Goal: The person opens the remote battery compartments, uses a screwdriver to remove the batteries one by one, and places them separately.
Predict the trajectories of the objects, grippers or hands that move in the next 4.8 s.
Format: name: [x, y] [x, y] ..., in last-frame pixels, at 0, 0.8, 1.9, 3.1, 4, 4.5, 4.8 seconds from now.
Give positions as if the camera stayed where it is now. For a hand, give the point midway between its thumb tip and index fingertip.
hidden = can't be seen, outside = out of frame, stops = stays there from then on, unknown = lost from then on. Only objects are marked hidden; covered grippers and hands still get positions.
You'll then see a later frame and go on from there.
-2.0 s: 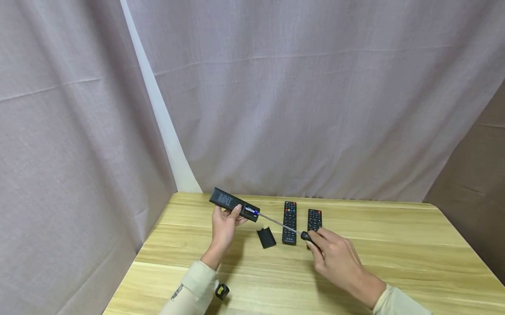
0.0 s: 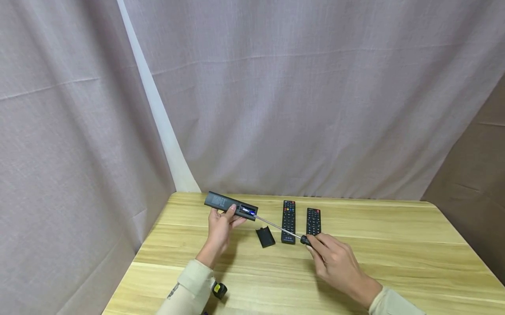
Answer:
black remote with gray printed back: [231, 206] [232, 206] [230, 208] [231, 210] [236, 220] [239, 223] [240, 225]
black and yellow screwdriver: [304, 240] [308, 245] [315, 246] [316, 245] [319, 245] stops
blue AAA battery: [249, 211] [255, 219] [205, 313] stops
left hand: [242, 202] [243, 204] [240, 206] [242, 206] [244, 212] [247, 216] [249, 217]
right hand: [314, 240] [319, 244] [327, 247] [327, 245] stops

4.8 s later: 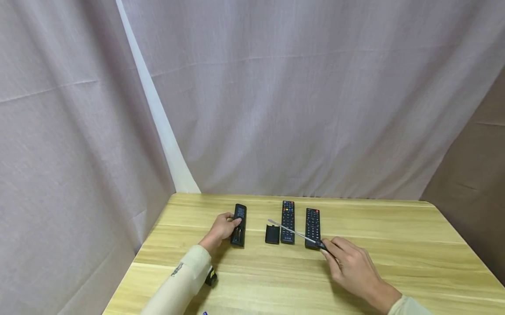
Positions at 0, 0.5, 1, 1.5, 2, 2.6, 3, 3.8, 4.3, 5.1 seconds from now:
black and yellow screwdriver: [319, 244] [316, 242] [319, 241] [323, 240] [329, 239] [350, 238] [358, 241] [372, 246] [366, 248] [370, 245]
left hand: [248, 217] [250, 222] [250, 223] [250, 222] [249, 221] [242, 229] [243, 231] [244, 232] [245, 234] [247, 237]
right hand: [329, 245] [327, 246] [330, 245] [330, 244] [334, 244] [356, 244] [368, 247] [381, 247] stops

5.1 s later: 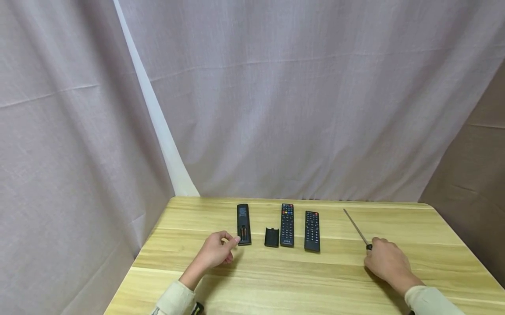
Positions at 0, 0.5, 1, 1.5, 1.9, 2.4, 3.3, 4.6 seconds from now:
black and yellow screwdriver: [368, 247] [386, 243] stops
black remote with white back label: [287, 225] [287, 225] [287, 225] [287, 225] [287, 225] [287, 225] [288, 226] [275, 225]
left hand: [246, 240] [248, 241] [248, 239] [248, 238] [256, 238] [284, 222] [300, 219] [280, 216]
right hand: [378, 251] [394, 251] [397, 248] [392, 245] [376, 237] [358, 238] [350, 240] [343, 241]

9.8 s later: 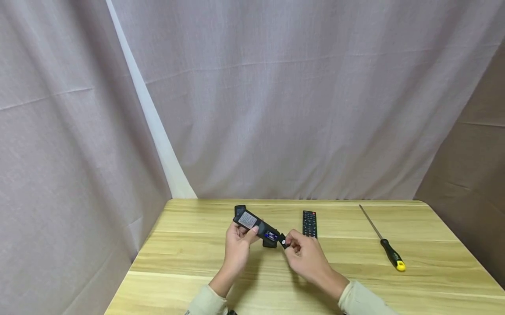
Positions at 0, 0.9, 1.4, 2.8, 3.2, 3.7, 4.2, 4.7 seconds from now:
black remote with white back label: [259, 227] [239, 225] stops
small black battery cover with white sticker: [284, 241] [289, 242] [292, 242] [305, 240] stops
left hand: [264, 220] [245, 220] [244, 219] [248, 220] [249, 219] [249, 220] stops
right hand: [296, 247] [297, 247] [300, 250] [315, 245] [333, 239] [366, 236] [390, 244] [393, 247]

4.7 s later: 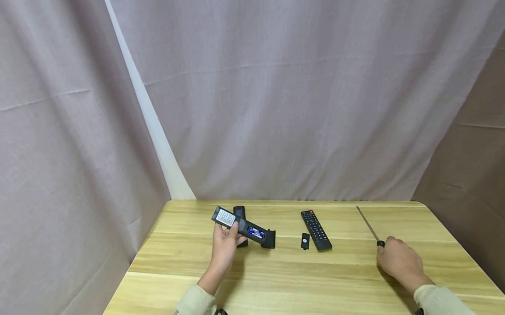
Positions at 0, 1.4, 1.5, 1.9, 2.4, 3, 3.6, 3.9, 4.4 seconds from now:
black and yellow screwdriver: [380, 243] [341, 239] [340, 241] [338, 246] [335, 246] [326, 243] [331, 244] stops
black remote with white back label: [239, 225] [251, 212] [251, 211] [251, 210] [253, 211] [255, 211] [253, 211] [253, 214] [256, 215]
left hand: [243, 220] [255, 205] [255, 205] [255, 205] [259, 207] stops
right hand: [390, 247] [345, 241] [343, 244] [341, 249] [338, 249] [332, 249] [338, 249] [339, 251] [341, 254]

